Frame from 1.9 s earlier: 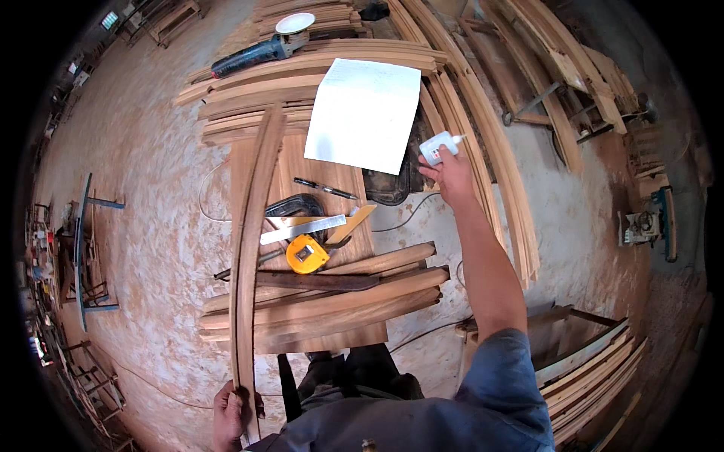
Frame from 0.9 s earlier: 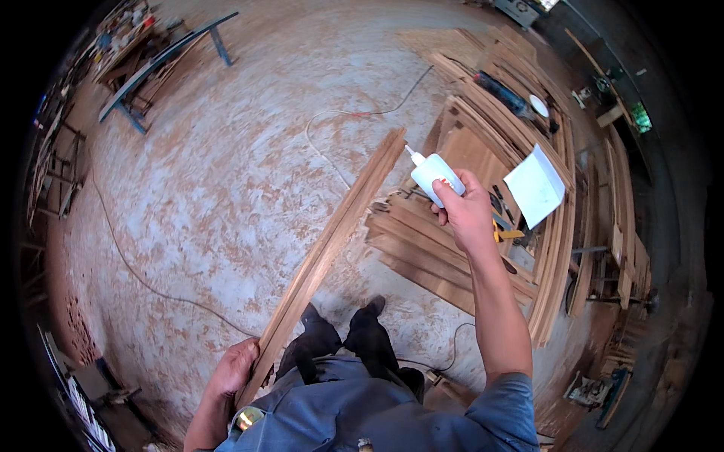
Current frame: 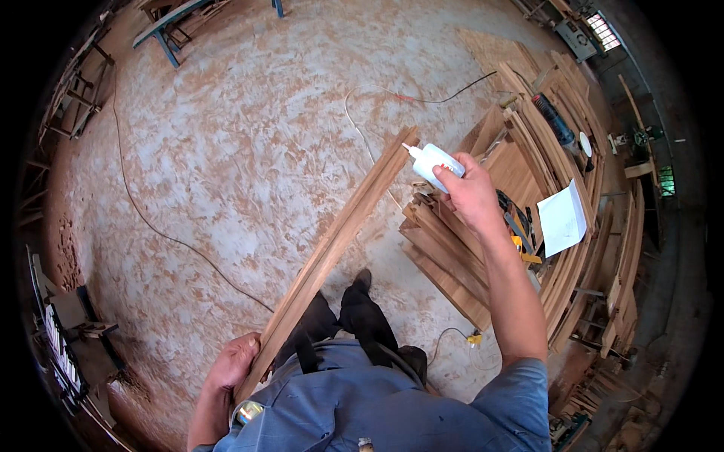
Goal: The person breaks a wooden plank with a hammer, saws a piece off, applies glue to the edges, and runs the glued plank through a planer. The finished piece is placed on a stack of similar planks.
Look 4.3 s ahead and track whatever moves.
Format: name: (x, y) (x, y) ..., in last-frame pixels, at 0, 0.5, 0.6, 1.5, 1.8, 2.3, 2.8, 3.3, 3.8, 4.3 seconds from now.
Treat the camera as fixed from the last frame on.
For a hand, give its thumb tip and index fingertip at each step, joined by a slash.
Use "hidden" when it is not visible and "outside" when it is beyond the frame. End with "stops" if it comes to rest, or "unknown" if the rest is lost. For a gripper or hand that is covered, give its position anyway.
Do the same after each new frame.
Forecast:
long curved wooden plank: (330, 249) (334, 252) (333, 252) (330, 252) (330, 253) (330, 257) (326, 259) (314, 255) (309, 248) (302, 247)
white plastic glue bottle: (437, 166) (443, 161) (442, 160) (425, 162) (430, 156) (424, 165) (404, 183) (377, 193) (362, 192) (343, 210)
left hand: (253, 339)/(265, 357) (256, 343)/(269, 355) (254, 340)/(269, 356) (256, 338)/(269, 353) (256, 338)/(267, 356) (259, 337)/(271, 355) (264, 331)/(279, 346) (264, 312)/(284, 333) (266, 300)/(282, 323) (265, 288)/(285, 313)
right hand: (436, 168)/(439, 166) (442, 164)/(453, 155) (441, 163)/(452, 153) (426, 168)/(437, 158) (428, 161)/(445, 155) (423, 170)/(441, 165) (402, 188)/(421, 184) (376, 199)/(394, 196) (361, 199)/(379, 193) (344, 214)/(362, 209)

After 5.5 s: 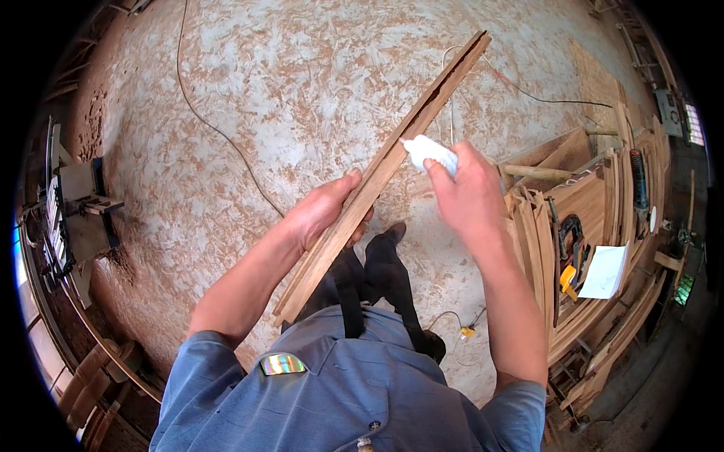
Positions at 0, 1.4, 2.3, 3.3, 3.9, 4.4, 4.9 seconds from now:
long curved wooden plank: (387, 162) (382, 144) (387, 138) (390, 128) (383, 115) (375, 107) (356, 88)
white plastic glue bottle: (432, 156) (384, 213) (395, 208) (380, 254) (380, 257) (378, 256) (414, 240)
left hand: (356, 169)/(373, 197) (362, 140)/(381, 161) (372, 123)/(393, 145) (376, 106)/(399, 130) (369, 83)/(394, 102) (358, 73)/(384, 92) (337, 57)/(365, 72)
right hand: (431, 163)/(451, 163) (387, 224)/(410, 217) (393, 218)/(420, 216) (381, 266)/(408, 262) (379, 272)/(406, 265) (376, 271)/(400, 264) (407, 253)/(426, 243)

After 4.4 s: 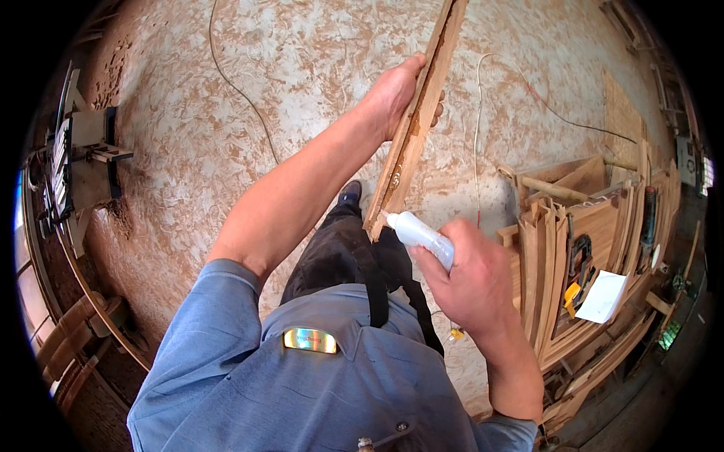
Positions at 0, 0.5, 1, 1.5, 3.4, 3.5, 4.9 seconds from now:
long curved wooden plank: (428, 93) (415, 70) (356, 10) (333, 79) (317, 160) (315, 160) (279, 177)
white plastic glue bottle: (421, 236) (458, 227) (500, 241) (519, 254) (507, 225) (506, 224) (481, 195)
left hand: (419, 56)/(440, 80) (403, 36)/(426, 57) (334, 5)/(368, 7) (370, 105)/(368, 94) (349, 180)/(340, 145) (351, 181)/(340, 145) (369, 181)/(351, 145)
right hand: (416, 252)/(443, 248) (451, 238)/(469, 231) (505, 248)/(499, 232) (522, 257)/(518, 250) (499, 229)/(509, 236) (498, 228)/(509, 235) (481, 197)/(498, 205)

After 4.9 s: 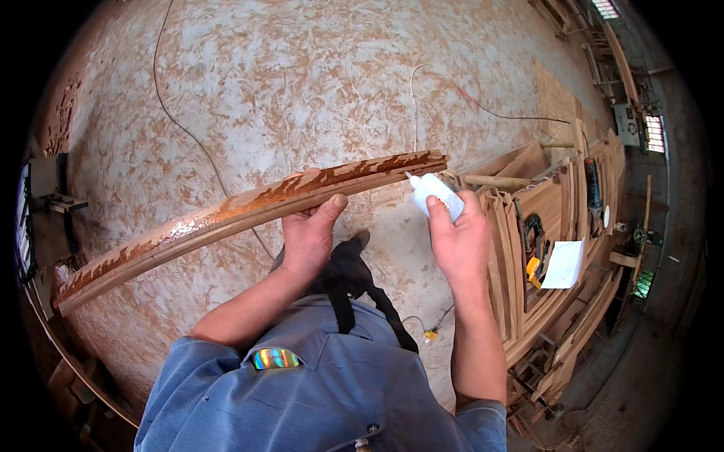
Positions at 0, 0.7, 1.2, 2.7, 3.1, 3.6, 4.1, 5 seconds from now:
long curved wooden plank: (255, 207) (251, 209) (243, 207) (237, 100) (194, 145) (276, 167) (306, 175) (307, 187)
white plastic glue bottle: (437, 198) (421, 201) (391, 198) (422, 119) (407, 122) (429, 102) (453, 101) (466, 97)
left hand: (338, 200)/(317, 170) (342, 198)/(336, 183) (343, 191)/(340, 180) (261, 147)/(268, 131) (185, 168)/(196, 154) (215, 260)/(229, 235) (223, 275)/(239, 251) (227, 282)/(241, 255)
right hand: (438, 198)/(453, 204) (417, 202)/(434, 209) (387, 199)/(408, 203) (427, 110)/(415, 110) (417, 111)/(405, 114) (431, 97)/(427, 102) (457, 96)/(454, 102) (462, 99)/(474, 102)

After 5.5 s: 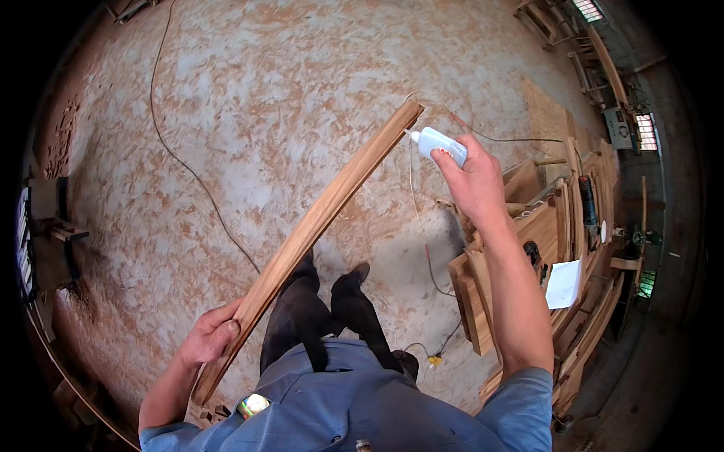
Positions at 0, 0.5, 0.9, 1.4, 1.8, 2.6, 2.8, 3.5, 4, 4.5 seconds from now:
long curved wooden plank: (303, 236) (304, 234) (307, 235) (307, 240) (301, 232) (290, 225) (288, 224) (286, 225) (279, 227) (277, 224)
white plastic glue bottle: (440, 147) (436, 144) (446, 134) (445, 139) (435, 132) (395, 143) (394, 141) (376, 156) (370, 165) (351, 185)
left hand: (235, 325)/(246, 299) (240, 321)/(248, 295) (242, 324)/(251, 296) (243, 325)/(253, 299) (239, 314)/(250, 288) (237, 299)/(248, 273) (237, 297)/(249, 272) (240, 290)/(252, 265) (238, 286)/(249, 262) (238, 281)/(249, 256)
right hand: (438, 151)/(455, 150) (431, 150)/(451, 151) (441, 139)/(459, 139) (440, 143)/(453, 143) (431, 134)/(448, 134) (391, 147)/(416, 149) (386, 149)/(411, 150) (368, 165)/(394, 160) (360, 172)/(385, 165) (345, 196)/(370, 189)

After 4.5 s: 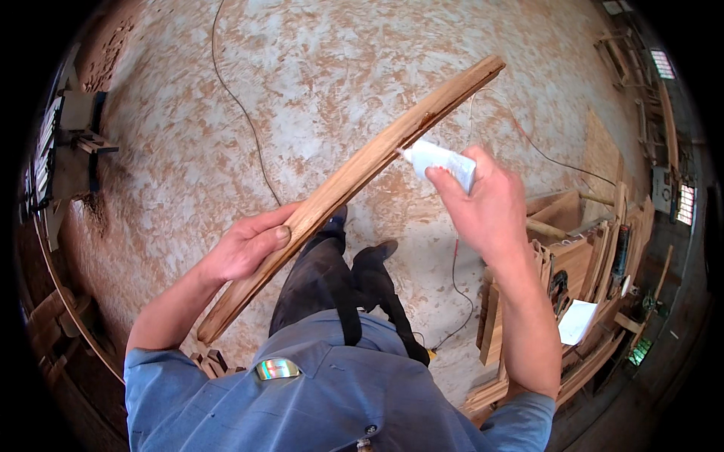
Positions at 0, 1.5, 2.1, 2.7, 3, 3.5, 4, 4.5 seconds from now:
long curved wooden plank: (344, 181) (322, 131) (398, 120) (437, 171) (418, 175) (382, 129) (349, 35) outside
white plastic glue bottle: (441, 165) (470, 212) (554, 312) (568, 292) (566, 284) (568, 288) (579, 293) hidden
left hand: (285, 230)/(302, 207) (258, 184)/(273, 173) (346, 142)/(351, 135) (415, 197)/(405, 175) (411, 194)/(394, 166) (385, 123)/(373, 111) (350, 20)/(354, 26) outside
right hand: (433, 174)/(458, 175) (496, 234)/(485, 212) (557, 324)/(558, 317) (569, 295)/(570, 294) (565, 285)/(567, 284) (562, 294)/(567, 295) (579, 333)/(577, 338) (595, 237)/(593, 239)

